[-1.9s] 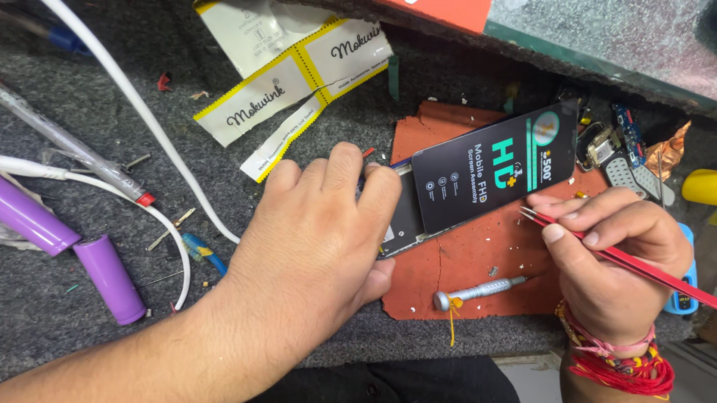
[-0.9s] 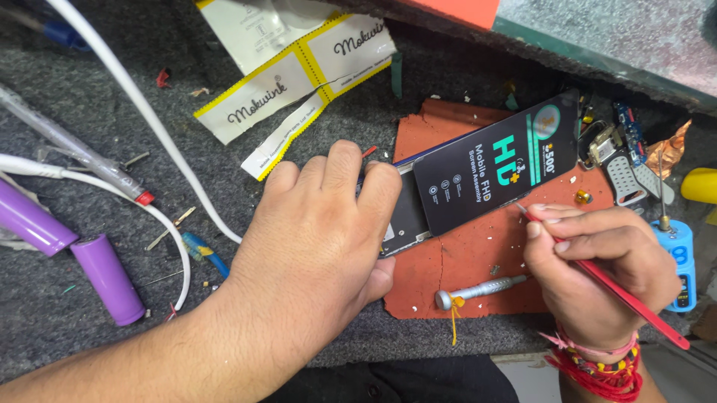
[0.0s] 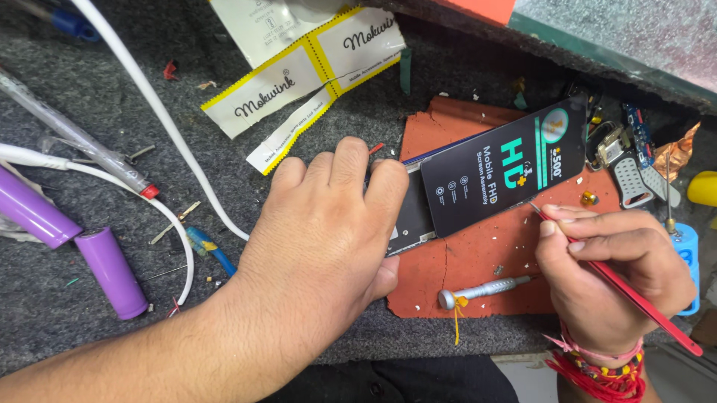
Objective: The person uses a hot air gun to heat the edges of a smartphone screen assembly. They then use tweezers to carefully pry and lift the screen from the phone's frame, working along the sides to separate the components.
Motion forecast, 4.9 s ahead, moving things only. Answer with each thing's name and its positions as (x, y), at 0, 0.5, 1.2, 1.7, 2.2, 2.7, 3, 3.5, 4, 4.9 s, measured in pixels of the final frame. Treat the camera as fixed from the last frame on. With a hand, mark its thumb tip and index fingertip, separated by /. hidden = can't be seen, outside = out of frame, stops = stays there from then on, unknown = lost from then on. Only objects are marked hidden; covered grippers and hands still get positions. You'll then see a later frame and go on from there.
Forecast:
red tweezers: (615, 279) (620, 274) (619, 276) (603, 284) (601, 285) (589, 289) (592, 290) (586, 288) (580, 291) (579, 290)
right hand: (552, 220)/(578, 248) (558, 217)/(581, 246) (553, 217)/(576, 247) (536, 226)/(565, 255) (535, 226)/(562, 255) (526, 234)/(554, 262) (523, 237)/(552, 259) (523, 232)/(548, 256) (521, 240)/(548, 259) (520, 238)/(547, 260)

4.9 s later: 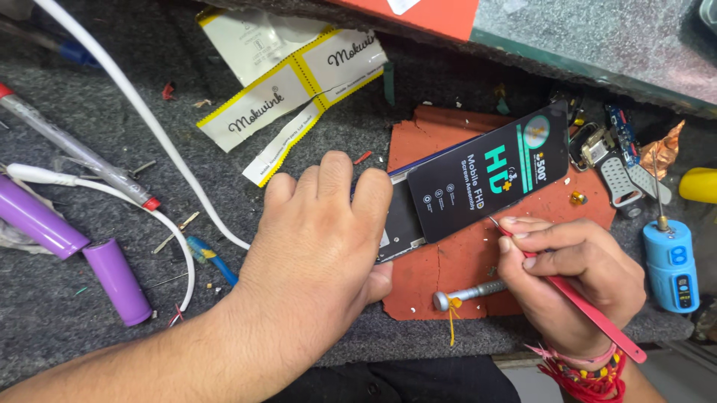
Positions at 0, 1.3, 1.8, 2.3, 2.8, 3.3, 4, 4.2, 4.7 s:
red tweezers: (567, 289) (595, 271) (612, 280) (637, 265) (532, 241) (510, 242) (520, 235) (495, 248) (463, 269)
dark blue phone frame: (428, 197) (430, 197) (436, 197) (446, 191) (443, 191) (439, 194) (443, 194) stops
right hand: (509, 239)/(535, 259) (532, 223)/(560, 246) (544, 230)/(570, 254) (606, 222)/(604, 218) (502, 227)/(509, 216) (492, 229)/(496, 215) (501, 224)/(502, 212) (488, 237)/(483, 222) (454, 263)/(445, 232)

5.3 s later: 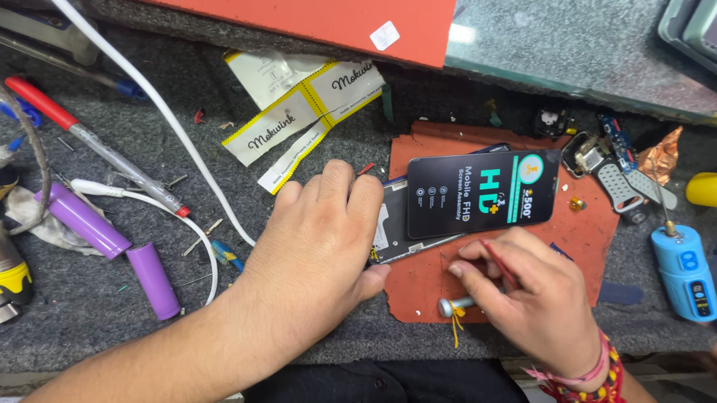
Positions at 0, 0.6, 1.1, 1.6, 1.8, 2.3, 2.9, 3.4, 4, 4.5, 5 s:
red tweezers: (499, 262) (463, 264) (474, 274) (486, 282) (453, 271) (431, 262) (401, 280) (563, 288) (522, 286) (527, 207) (535, 235)
black HD+ screen assembly: (483, 194) (484, 197) (484, 197) (484, 197) (484, 197) (484, 197) (484, 197) (484, 197) (484, 197) (480, 196) (478, 218)
left hand: (380, 277)/(369, 206) (365, 269)/(366, 213) (360, 264)/(361, 210) (366, 275)/(371, 210) (372, 282)/(369, 217) (369, 268)/(363, 214) (366, 269)/(362, 214) (369, 274)/(367, 213) (383, 292)/(373, 202) (375, 295)/(367, 188) (371, 294)/(365, 191)
right hand: (465, 267)/(477, 253) (449, 265)/(453, 248) (427, 288)/(446, 290) (470, 284)/(478, 273) (441, 277)/(448, 254) (429, 276)/(426, 249) (406, 285)/(408, 264) (525, 278)/(513, 265) (488, 282)/(480, 267) (507, 242)/(512, 150) (514, 252)/(501, 186)

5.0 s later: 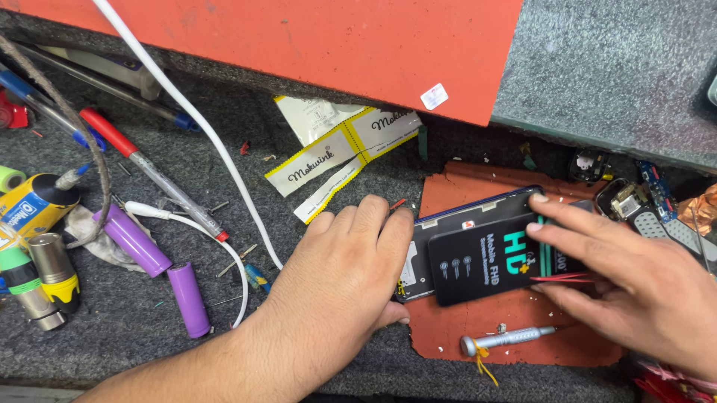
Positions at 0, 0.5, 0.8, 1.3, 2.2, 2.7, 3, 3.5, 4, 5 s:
red tweezers: (569, 278) (668, 306) (685, 262) (661, 239) (618, 280) (608, 286) (592, 283) (579, 284) (580, 270) (581, 271)
black HD+ screen assembly: (510, 255) (510, 254) (513, 250) (513, 250) (513, 250) (513, 250) (513, 250) (515, 253) (521, 242) (520, 243)
left hand: (400, 326)/(401, 226) (401, 314)/(387, 232) (424, 332)/(451, 206) (430, 306)/(447, 220) (434, 310)/(428, 202) (433, 312)/(421, 209) (433, 309)/(421, 209) (431, 315)/(419, 216) stops
right hand: (545, 293)/(535, 226) (604, 273)/(586, 250) (620, 237)/(615, 236) (610, 217)/(651, 226) (570, 228)/(603, 249) (566, 234)/(596, 256) (558, 233)/(589, 256) (544, 235)/(576, 261) (544, 224)/(578, 251) (545, 222)/(580, 250)

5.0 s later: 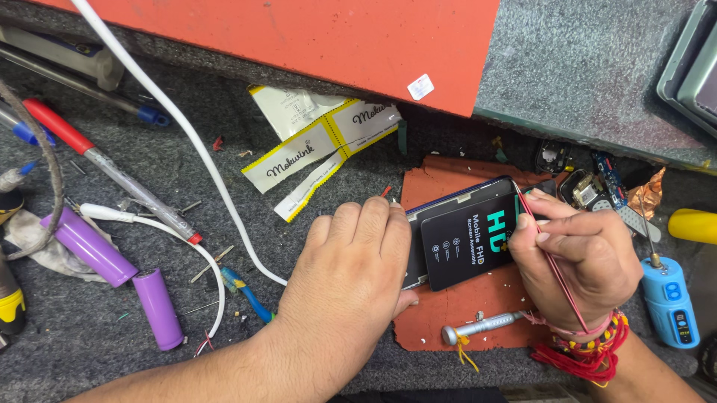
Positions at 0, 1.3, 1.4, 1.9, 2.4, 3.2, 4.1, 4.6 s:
red tweezers: (551, 259) (492, 292) (480, 291) (460, 298) (448, 294) (472, 284) (538, 265) (515, 261)
black HD+ screen assembly: (494, 234) (484, 242) (484, 244) (482, 231) (480, 236) (481, 249) stops
left hand: (411, 308)/(399, 213) (409, 307)/(391, 216) (410, 307)/(389, 216) (405, 304)/(380, 233) (397, 306)/(373, 235) (398, 309)/(376, 235) (411, 303)/(427, 196) (417, 301)/(416, 217)
right hand: (517, 213)/(550, 239) (452, 254)/(484, 273) (441, 259)/(471, 276) (415, 267)/(444, 279) (403, 265)/(431, 277) (427, 248)/(458, 266) (493, 243)/(528, 240) (463, 238)/(498, 243)

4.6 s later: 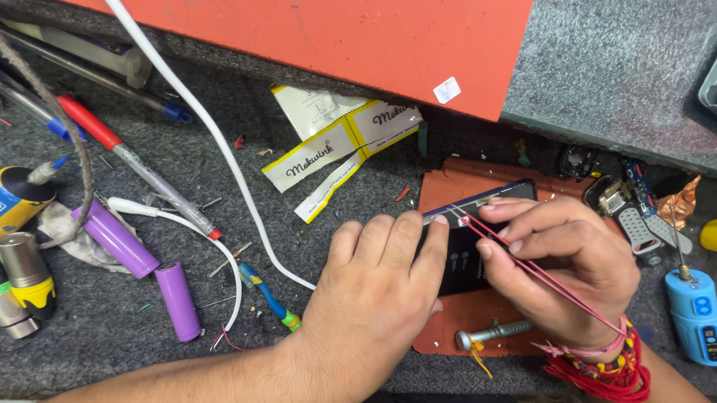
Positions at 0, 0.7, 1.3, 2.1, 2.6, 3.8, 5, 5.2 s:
red tweezers: (538, 270) (508, 286) (501, 286) (504, 286) (534, 278) (608, 256) (601, 270) (602, 274)
left hand: (434, 306)/(438, 222) (425, 295)/(426, 244) (421, 295)/(420, 237) (414, 294)/(416, 239) (416, 291)/(417, 238) (419, 285)/(424, 241) (412, 291)/(421, 241) (412, 290)/(421, 241)
right hand: (484, 244)/(521, 250) (452, 258)/(487, 262) (445, 260)/(479, 264) (450, 251)/(481, 264) (482, 240)/(515, 257) (554, 208)/(589, 238) (558, 217)/(583, 256) (559, 220)/(584, 256)

